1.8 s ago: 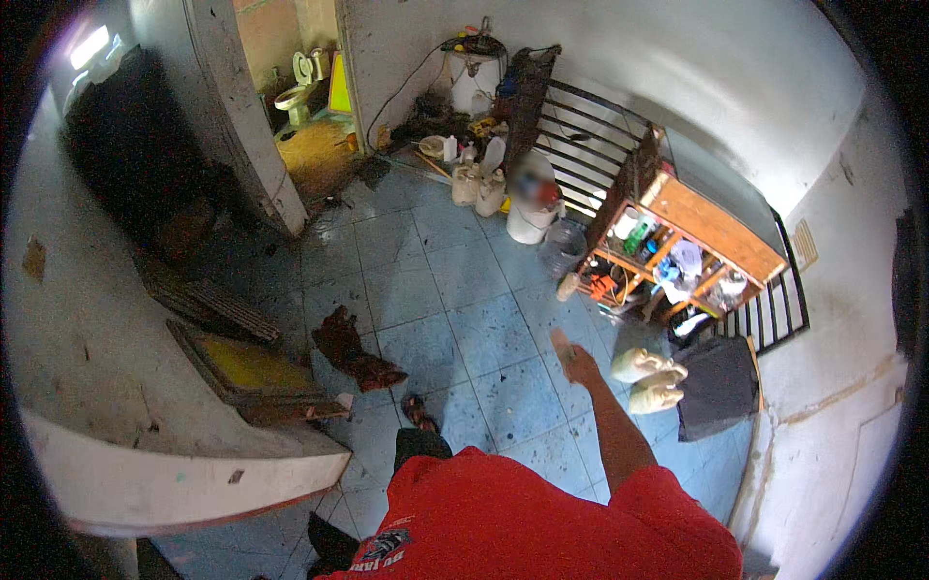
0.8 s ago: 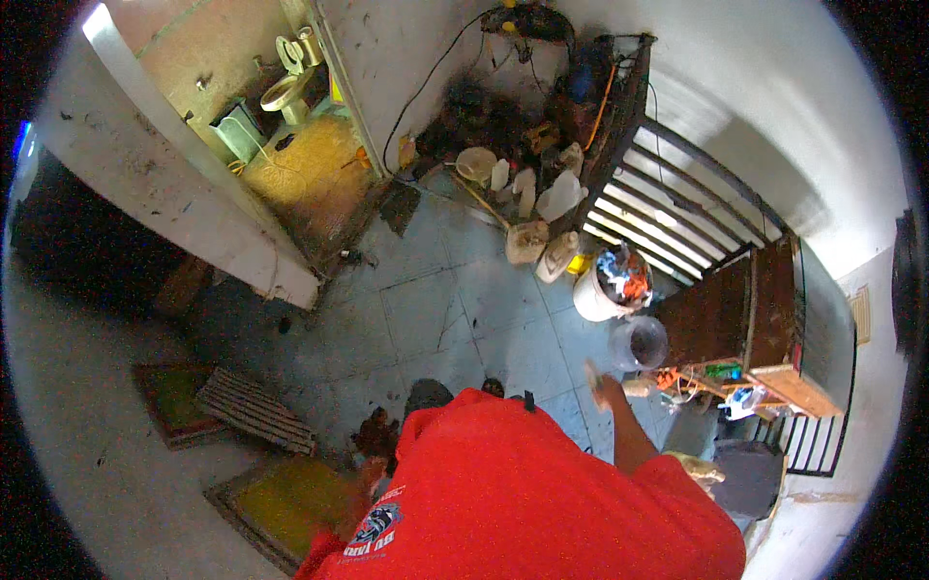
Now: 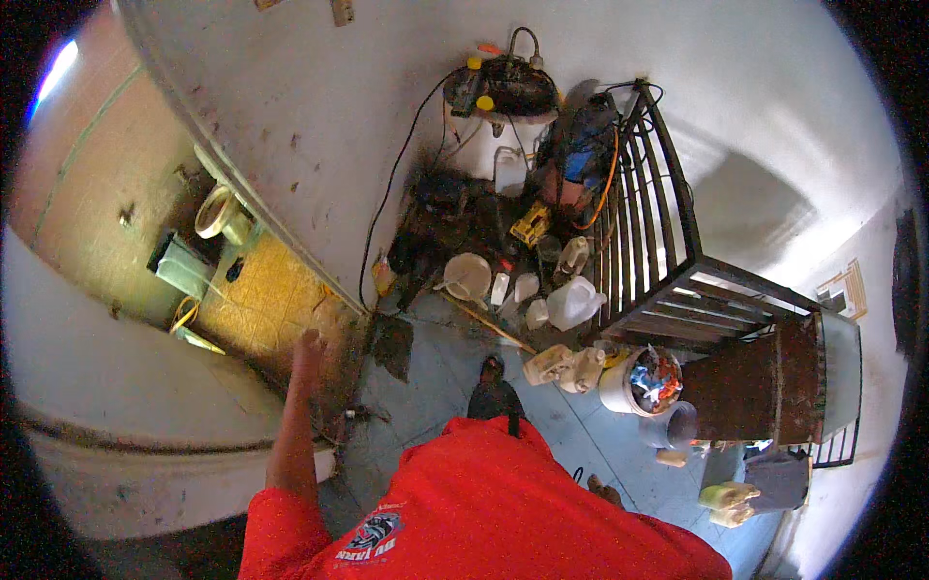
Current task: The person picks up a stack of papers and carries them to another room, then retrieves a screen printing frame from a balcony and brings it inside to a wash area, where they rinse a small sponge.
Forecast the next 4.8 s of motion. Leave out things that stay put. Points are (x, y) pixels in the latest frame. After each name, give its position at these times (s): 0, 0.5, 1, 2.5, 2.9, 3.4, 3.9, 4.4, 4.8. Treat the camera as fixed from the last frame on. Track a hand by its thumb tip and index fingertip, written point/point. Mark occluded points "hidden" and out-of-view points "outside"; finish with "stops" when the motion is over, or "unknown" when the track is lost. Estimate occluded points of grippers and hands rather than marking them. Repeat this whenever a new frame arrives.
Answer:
small flat brownish packet: (595, 484) (570, 305) hidden (505, 113) (511, 136) (506, 124) (500, 116) (491, 120) hidden
yellow plastic container: (485, 104) (485, 104) (494, 97) (467, 135) (479, 149) (478, 147) (470, 159) (475, 162) (483, 139)
left hand: (330, 344)/(321, 333) (452, 161)/(450, 138) (496, 109)/(491, 94) (441, 133)/(458, 138) (449, 139)/(465, 147) (447, 139)/(464, 148) (440, 155)/(457, 164) (442, 160)/(463, 171) (455, 169)/(478, 175)
right hand: (588, 475)/(592, 475) (570, 331)/(572, 322) (564, 388)/(567, 396) (522, 118)/(525, 115) (532, 135)/(525, 132) (510, 122)/(518, 121) (504, 119)/(509, 110) (491, 126)/(493, 115) (488, 138)/(501, 115)

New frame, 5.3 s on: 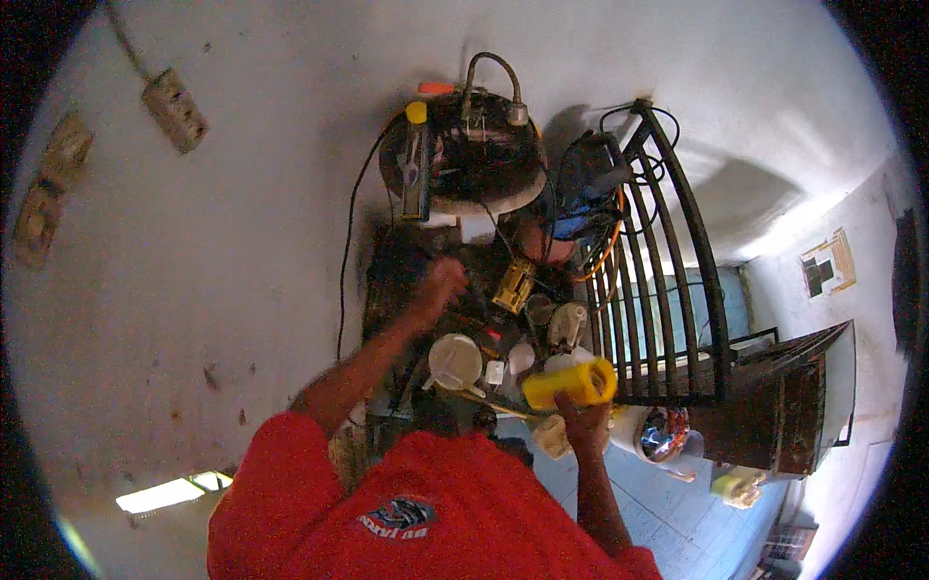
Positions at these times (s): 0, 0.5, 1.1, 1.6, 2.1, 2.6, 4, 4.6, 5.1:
yellow plastic container: (569, 384) (544, 506) (529, 511) (565, 567) outside outside (839, 445) (822, 425) (797, 419)
yellow container lid: (417, 112) (421, 110) (406, 114) (609, 559) outside outside (847, 408) (827, 404) hidden
left hand: (458, 267)/(461, 264) (424, 124)/(414, 101) (403, 121)/(394, 111) (582, 520)/(619, 503) outside outside (840, 406)/(850, 386) (817, 399)/(824, 382) (792, 399)/(798, 375)
right hand: (559, 398)/(586, 374) (530, 495)/(563, 490) (530, 500)/(551, 498) (573, 571)/(594, 550) outside outside outside outside/(689, 579) outside

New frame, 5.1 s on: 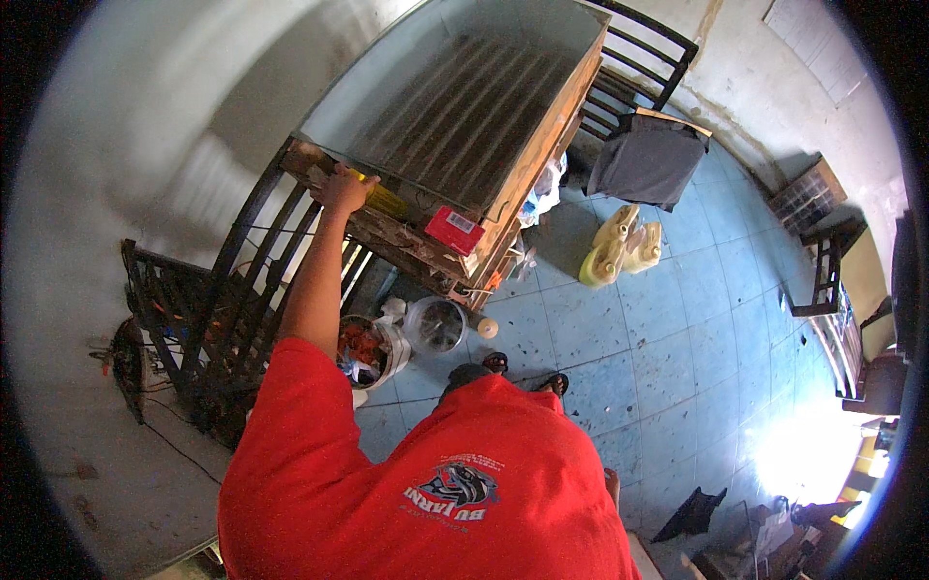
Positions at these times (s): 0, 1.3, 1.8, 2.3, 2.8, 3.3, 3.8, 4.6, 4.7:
yellow plastic container: (382, 199) (423, 207) hidden hidden hidden hidden hidden hidden hidden
left hand: (381, 178)/(346, 159) (350, 193)/(335, 187) (489, 387)/(483, 376) (663, 387)/(639, 385) (795, 375)/(772, 383) (824, 425)/(819, 421) (805, 366)/(799, 364) (849, 421)/(843, 420) (849, 421)/(842, 421)
right hand: (598, 471)/(608, 465) (590, 470)/(601, 464) (594, 482)/(601, 482) (622, 522)/(620, 526) (684, 519)/(679, 524) (689, 501)/(676, 506) (801, 517)/(799, 519) (802, 499)/(798, 501) (808, 495)/(804, 497)

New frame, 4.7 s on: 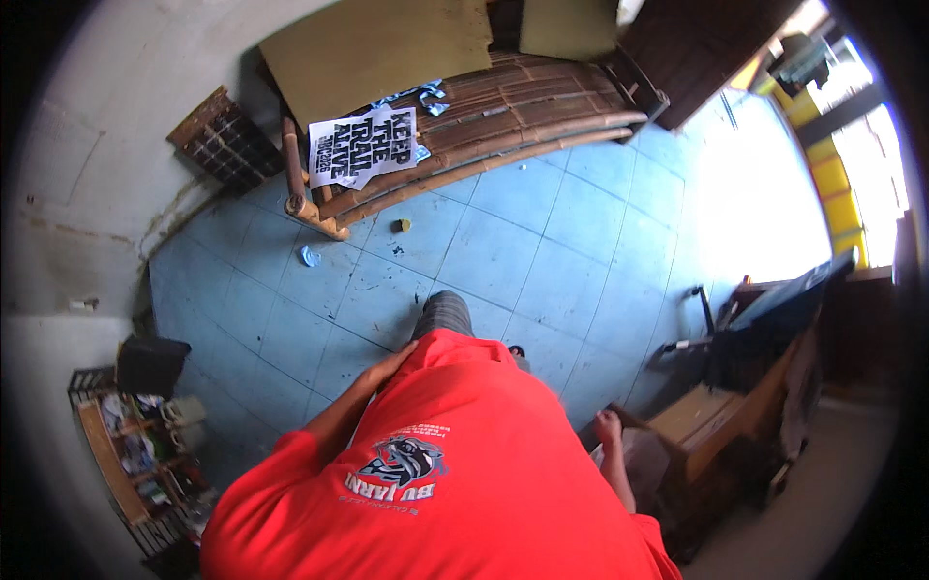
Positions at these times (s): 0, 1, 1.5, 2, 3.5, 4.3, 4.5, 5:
stack of printed papers: (363, 148) (351, 136) (346, 125) (336, 109) (343, 142) (365, 117) (438, 88) (603, 205)
left hand: (407, 337)/(410, 338) (425, 226)/(398, 233) (435, 217)/(405, 225) (436, 220)/(407, 231) (446, 210)/(415, 221) (430, 216)/(402, 228) (415, 221)/(399, 235) (362, 208)/(350, 215)
right hand: (582, 406)/(581, 409) (414, 147)/(417, 150) (395, 124)/(399, 125) (377, 116)/(379, 117) (378, 134)/(383, 129) (419, 123)/(421, 124) (510, 115)/(513, 117) (598, 271)/(599, 270)

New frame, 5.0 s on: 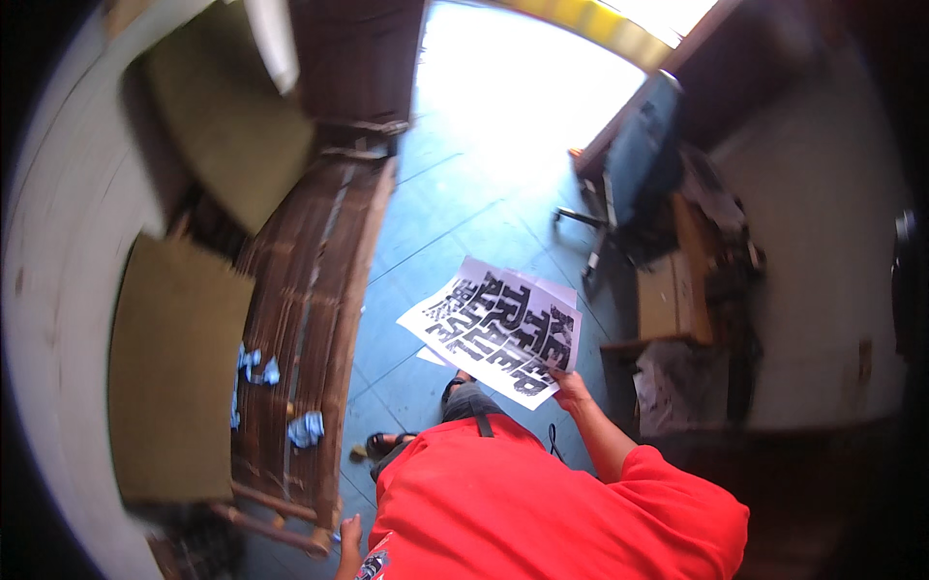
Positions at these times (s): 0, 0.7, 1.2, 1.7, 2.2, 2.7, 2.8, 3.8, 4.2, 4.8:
stack of printed papers: (496, 331) (642, 344) (726, 231) (718, 171) (722, 164) (698, 178) (700, 176) hidden hidden hidden
left hand: (355, 508)/(354, 517) (388, 337)/(380, 341) (421, 162)/(415, 167) (469, 165)/(464, 170) (509, 138)/(504, 142) (498, 159)/(489, 164) (500, 160)/(491, 165) (447, 94)/(442, 99) (436, 132)/(431, 139) (481, 93)/(476, 100)
right hand: (544, 370)/(541, 364) (649, 347)/(648, 347) (754, 218)/(753, 219) (756, 169)/(756, 171) (710, 174)/(717, 180) (687, 182)/(683, 189) (688, 180)/(681, 186) (646, 37)/(646, 36) outside outside

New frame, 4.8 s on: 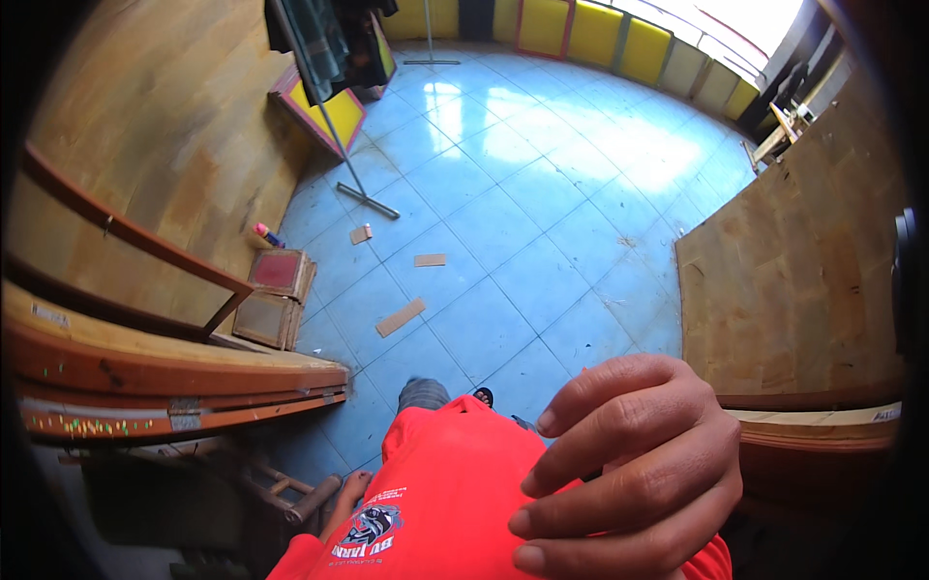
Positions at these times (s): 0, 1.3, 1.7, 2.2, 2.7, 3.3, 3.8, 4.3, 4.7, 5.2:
red-edged yellow screen printing frame: (543, 26) (543, 26) (543, 26) (543, 26) (543, 26) (543, 26) (550, 29) (545, 32) (551, 40) (603, 44)
left hand: (369, 472)/(368, 472) (532, 157)/(522, 163) (539, 132)/(530, 139) (584, 35)/(578, 37) (576, 22)/(569, 21) outside (553, 3)/outside (549, 7)/(549, 3) (554, 11)/(554, 13) (617, 23)/(615, 23)
right hand: outside/(550, 537) (678, 199)/(681, 201) (673, 99)/(674, 101) (667, 167)/(667, 175) (690, 69)/(691, 73) (644, 70)/(647, 75) (643, 35)/(648, 40) (613, 32)/(616, 37) (626, 43)/(629, 48) (660, 67)/(662, 73)

